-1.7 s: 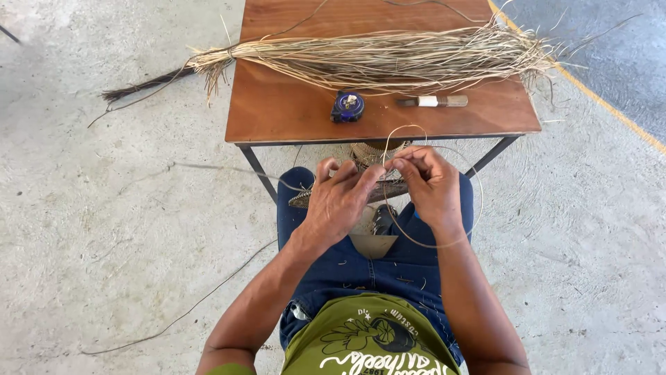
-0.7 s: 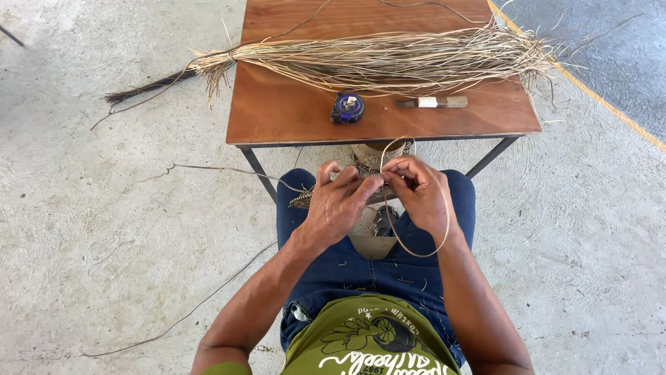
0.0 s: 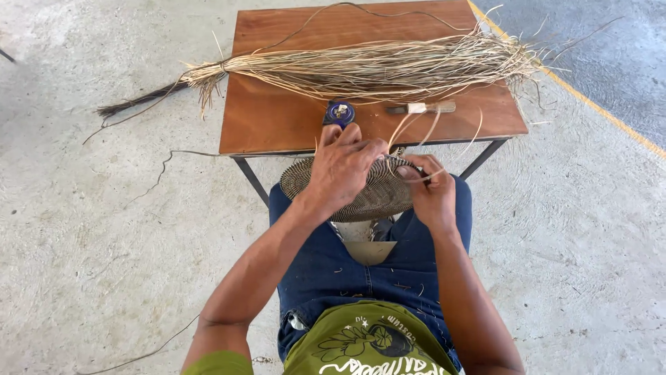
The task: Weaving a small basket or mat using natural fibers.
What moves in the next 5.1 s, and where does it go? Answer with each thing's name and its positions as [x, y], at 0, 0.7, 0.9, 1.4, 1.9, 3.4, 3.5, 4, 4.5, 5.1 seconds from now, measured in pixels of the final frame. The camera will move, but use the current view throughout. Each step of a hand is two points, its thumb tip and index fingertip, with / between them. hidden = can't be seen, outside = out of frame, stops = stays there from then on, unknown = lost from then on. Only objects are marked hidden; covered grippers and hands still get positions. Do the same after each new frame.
awl with blue end: hidden [412, 281] [392, 284] [416, 197] [422, 190] [413, 203] [417, 195] [494, 211] [418, 182] [415, 186]
pale weaving fiber strand: [458, 158] [456, 198] [459, 197] [456, 178] [462, 176] [446, 192] [457, 173] [426, 204] [415, 129] [396, 112]
left hand: [380, 157]/[385, 151] [380, 180]/[382, 170] [379, 177]/[380, 168] [385, 172]/[383, 162] [385, 172]/[389, 161] [388, 167]/[401, 156] [388, 169]/[401, 157] [389, 161]/[393, 147] [386, 162]/[381, 159] [380, 165]/[396, 154]
right hand: [400, 168]/[404, 159] [406, 233]/[405, 233] [375, 281]/[379, 279] [391, 183]/[398, 170] [404, 171]/[408, 169] [388, 186]/[393, 172] [399, 175]/[396, 169] [490, 199]/[491, 181] [400, 162]/[403, 161] [400, 165]/[406, 157]

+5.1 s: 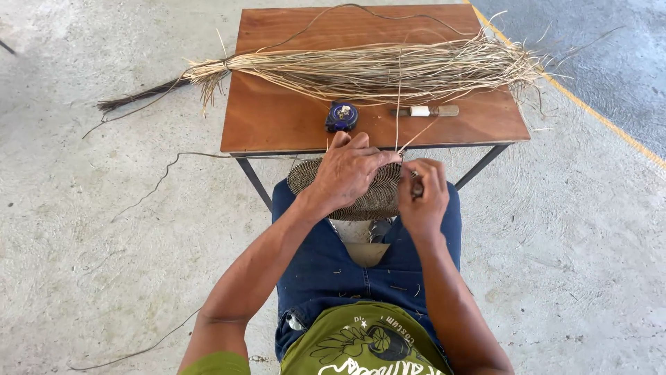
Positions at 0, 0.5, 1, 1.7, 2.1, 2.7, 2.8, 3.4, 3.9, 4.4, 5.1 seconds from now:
oval woven fiber mat: [353, 187] [354, 187] [352, 187] [349, 189] [350, 193] [350, 195] [350, 195] [349, 194] [348, 195] [349, 194] [354, 211]
awl with blue end: [416, 189] [424, 214] [540, 278] [431, 160] [438, 179] [434, 181] [436, 177] [426, 174] [425, 178] [420, 177] [448, 227]
pale weaving fiber strand: [399, 115] [400, 118] [399, 115] [412, 203] [432, 234] [438, 236] [438, 230] [433, 216] [432, 240] [433, 228] [435, 292]
left hand: [381, 167]/[397, 157] [381, 165]/[399, 155] [382, 166]/[397, 158] [382, 180]/[396, 167] [380, 180]/[397, 166] [381, 179]/[391, 157] [381, 179]/[390, 156] [381, 182]/[389, 160] [379, 184]/[387, 164] [381, 186]/[386, 168] [376, 235]/[377, 222]
right hand: [401, 168]/[408, 160] [399, 188]/[409, 186] [508, 226]/[516, 223] [401, 148]/[401, 146] [417, 164]/[422, 162] [412, 160]/[417, 158] [413, 158]/[418, 157] [405, 160]/[411, 159] [401, 167]/[404, 161] [395, 173]/[398, 160] [430, 214]/[430, 207]

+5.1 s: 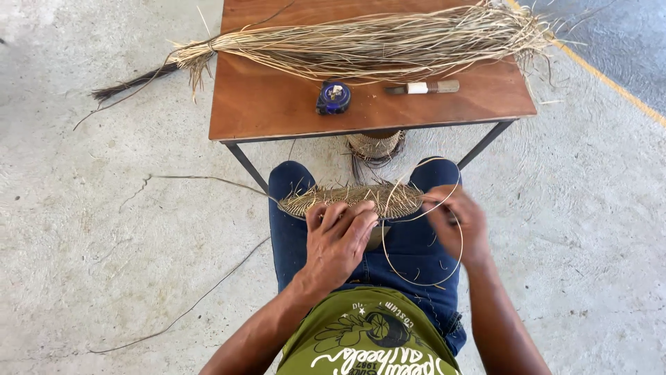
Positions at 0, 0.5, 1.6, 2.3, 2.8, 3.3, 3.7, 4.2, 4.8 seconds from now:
oval woven fiber mat: [351, 202] [346, 185] [358, 177] [352, 171] [349, 174] [354, 175] [351, 174] [359, 174] [353, 173]
awl with blue end: [451, 216] [427, 193] [446, 147] [428, 181] [420, 184] [482, 204] [426, 172] [439, 130] [414, 167]
pale weaving fiber strand: [437, 283] [440, 218] [464, 157] [462, 124] [438, 135] [413, 185] [467, 129] [441, 89] [407, 97]
left hand: [374, 226]/[374, 213] [384, 184]/[383, 176] [393, 166]/[403, 150] [392, 150]/[406, 139] [391, 154]/[406, 145] [393, 145]/[396, 138] [393, 153]/[391, 146] [385, 152]/[407, 140] [390, 147]/[409, 132]
right hand: [432, 202]/[432, 195] [402, 185]/[405, 178] [419, 143]/[423, 142] [412, 165]/[419, 163] [403, 163]/[403, 157] [473, 179]/[476, 166] [410, 151]/[412, 146] [408, 130]/[410, 128] [398, 152]/[404, 146]

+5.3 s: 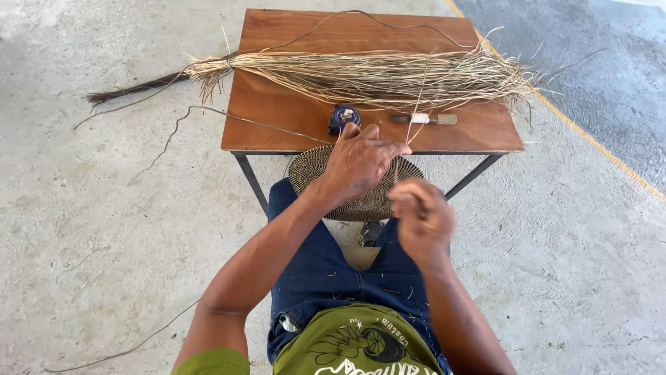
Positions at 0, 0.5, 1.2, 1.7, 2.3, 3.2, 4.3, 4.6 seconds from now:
awl with blue end: [421, 209] [454, 169] [432, 175] [429, 180] [425, 181] [426, 194] [416, 199] [479, 221]
pale weaving fiber strand: [414, 115] [416, 240] [436, 235] [440, 227] [438, 232] [454, 193] [447, 144] [425, 199]
left hand: [391, 160]/[407, 150] [392, 182]/[410, 168] [384, 179]/[382, 168] [385, 185]/[382, 177] [384, 186]/[382, 178] [392, 178]/[390, 166] [392, 174]/[405, 162] [390, 172]/[402, 160]
right hand: [413, 193]/[408, 192] [438, 152]/[437, 135] [403, 168]/[404, 164] [403, 171]/[396, 175] [399, 174]/[393, 177] [403, 178]/[412, 169] [406, 182]/[411, 177] [451, 198]/[464, 183]

